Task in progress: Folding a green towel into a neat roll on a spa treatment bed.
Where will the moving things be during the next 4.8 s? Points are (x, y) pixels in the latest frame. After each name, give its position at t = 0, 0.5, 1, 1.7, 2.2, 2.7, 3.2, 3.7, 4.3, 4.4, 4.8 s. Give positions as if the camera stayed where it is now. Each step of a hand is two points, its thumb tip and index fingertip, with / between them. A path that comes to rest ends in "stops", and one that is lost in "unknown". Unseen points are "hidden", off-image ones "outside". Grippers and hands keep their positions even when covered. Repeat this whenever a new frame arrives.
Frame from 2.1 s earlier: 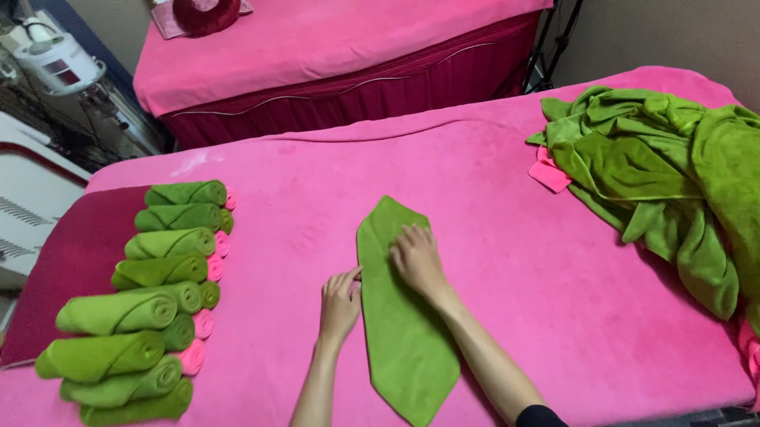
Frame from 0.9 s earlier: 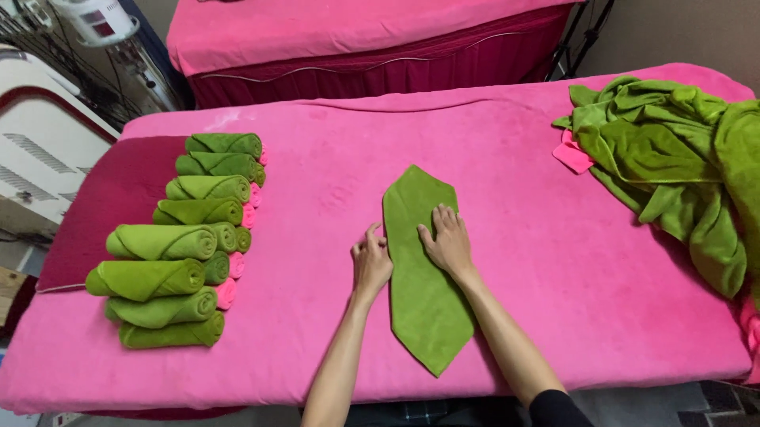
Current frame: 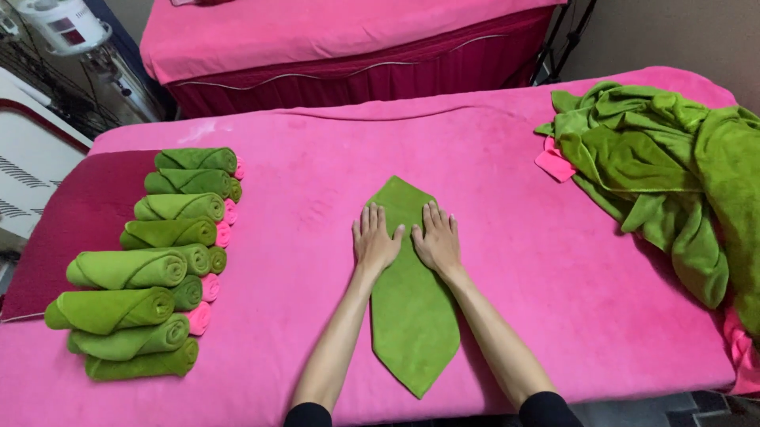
left hand: (403, 226)/(381, 209) (399, 228)/(383, 212) (399, 227)/(380, 207) (399, 229)/(381, 208) (398, 228)/(381, 209) (397, 229)/(379, 209) (403, 235)/(395, 211) (398, 230)/(383, 206) (386, 225)/(380, 204) (392, 224)/(383, 204) (396, 220)/(381, 204)
right hand: (414, 226)/(425, 206) (400, 224)/(404, 204) (395, 188)/(400, 177) (399, 167)/(402, 160) (395, 167)/(396, 170) (414, 149)/(412, 140) (409, 226)/(420, 209) (405, 220)/(424, 203) (389, 228)/(390, 207) (385, 223)/(388, 201) (379, 209)/(384, 185)

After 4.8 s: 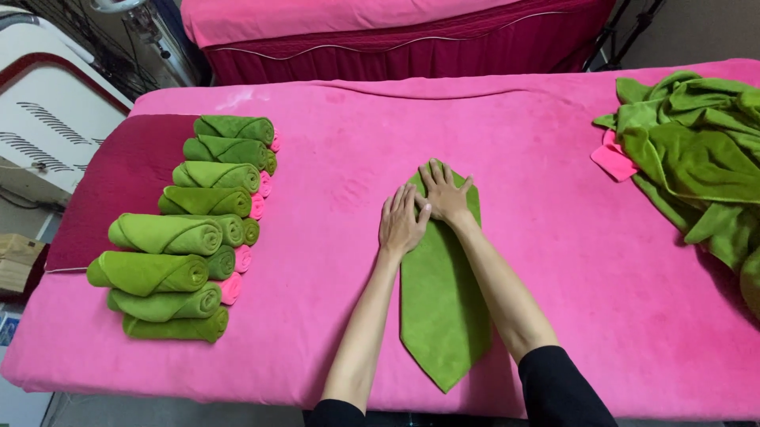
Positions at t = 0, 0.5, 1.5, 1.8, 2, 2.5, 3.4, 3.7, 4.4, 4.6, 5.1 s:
left hand: (431, 206)/(415, 188) (431, 203)/(415, 186) (448, 196)/(430, 165) (454, 201)/(435, 166) (454, 200)/(431, 164) (456, 205)/(439, 170) (443, 243)/(432, 220) (440, 280)/(438, 252) (423, 348)/(436, 332) (417, 351)/(432, 339) (443, 381)/(453, 352)
right hand: (412, 193)/(420, 168) (421, 190)/(427, 171) (428, 204)/(430, 181) (422, 183)/(427, 161) (423, 184)/(433, 157) (434, 203)/(446, 181) (440, 237)/(444, 213) (443, 275)/(443, 248) (471, 357)/(451, 327) (477, 377)/(457, 348) (451, 372)/(462, 375)

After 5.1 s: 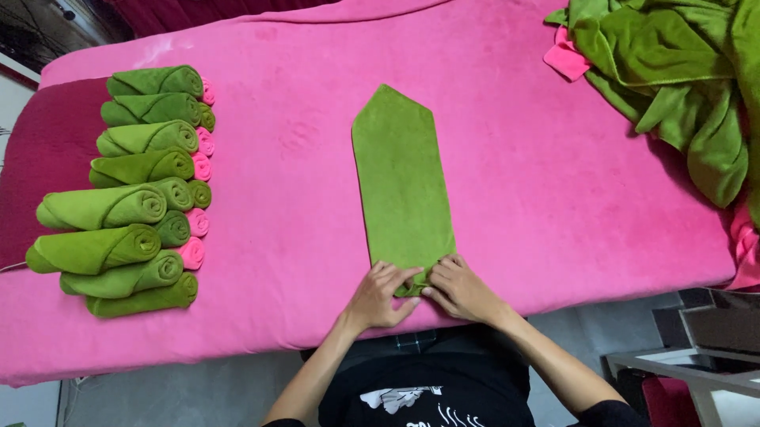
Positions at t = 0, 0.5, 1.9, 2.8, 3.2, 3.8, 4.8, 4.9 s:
green towel: (403, 196) (403, 193) (401, 186) (401, 177) stops
left hand: (417, 299)/(423, 272) (412, 283)/(416, 276) (404, 272)/(412, 265) (399, 257)/(410, 242) (402, 247)/(407, 242) (385, 246)/(405, 240) (376, 241)/(389, 234) (375, 244)/(390, 238)
right hand: (423, 291)/(435, 291) (428, 282)/(426, 278) (433, 261)/(428, 263) (430, 248)/(426, 247) (431, 248)/(426, 242) (439, 237)/(437, 231) (450, 230)/(442, 225) (450, 231)/(443, 227)

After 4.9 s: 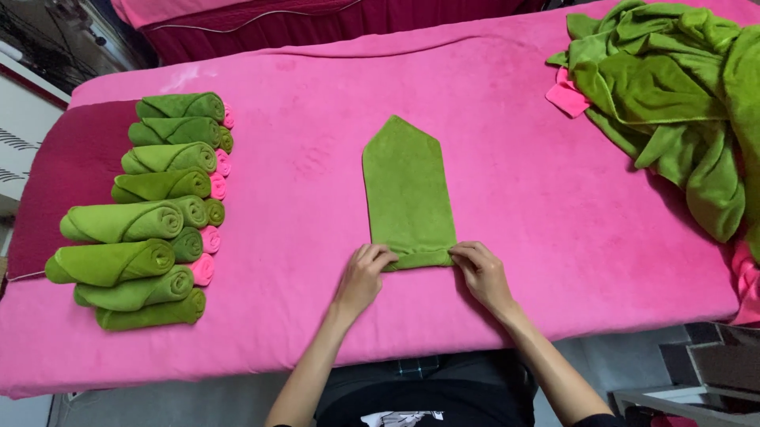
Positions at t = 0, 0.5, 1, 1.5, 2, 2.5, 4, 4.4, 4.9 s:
left hand: (382, 265)/(397, 260) (403, 273)/(401, 256) (400, 266)/(397, 257) (396, 253)/(398, 255) (402, 261)/(399, 247) (399, 262)/(400, 248) (392, 237)/(398, 232) (406, 248)/(404, 234) (399, 232)/(402, 226)
right hand: (456, 255)/(449, 251) (451, 259)/(438, 255) (439, 259)/(431, 253) (437, 246)/(430, 247) (439, 252)/(426, 241) (445, 250)/(445, 240) (427, 233)/(424, 230) (429, 233)/(426, 233) (421, 235)/(418, 221)

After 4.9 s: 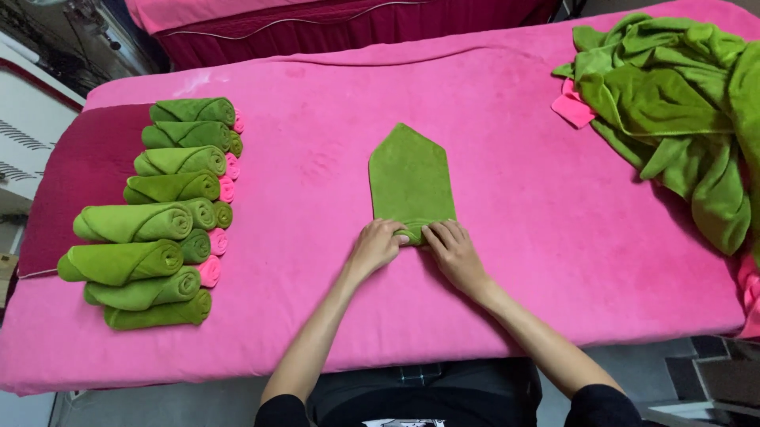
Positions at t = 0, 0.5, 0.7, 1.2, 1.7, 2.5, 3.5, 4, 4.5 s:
green towel: (411, 192) (408, 190) (409, 189) (412, 187) (409, 185) (407, 179) (403, 174) stops
left hand: (404, 239)/(407, 233) (402, 231)/(404, 228) (405, 231)/(404, 222) (402, 231)/(405, 218) (398, 219)/(400, 211) (396, 224)/(389, 199) (393, 217)/(383, 191) (394, 212)/(381, 178) (386, 204)/(377, 187)
right hand: (426, 242)/(423, 229) (423, 230)/(421, 222) (423, 227)/(422, 221) (427, 224)/(418, 218) (413, 216)/(415, 209) (409, 195)/(416, 199) (404, 189)/(411, 191) (408, 180)/(412, 186) (405, 172)/(412, 185)

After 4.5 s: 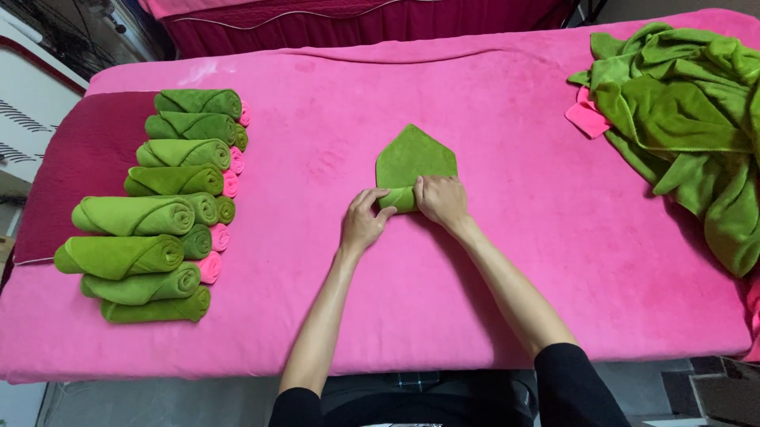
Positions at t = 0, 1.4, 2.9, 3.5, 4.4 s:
green towel: (416, 177) (415, 173) (414, 164) (416, 154) (422, 142)
left hand: (398, 211)/(389, 193) (390, 186)/(386, 178) (401, 193)/(389, 163) (396, 156)/(391, 157) (388, 140)/(381, 134)
right hand: (418, 179)/(424, 192) (402, 193)/(410, 176) (398, 163)/(414, 165) (402, 167)/(410, 148) (410, 126)/(430, 124)

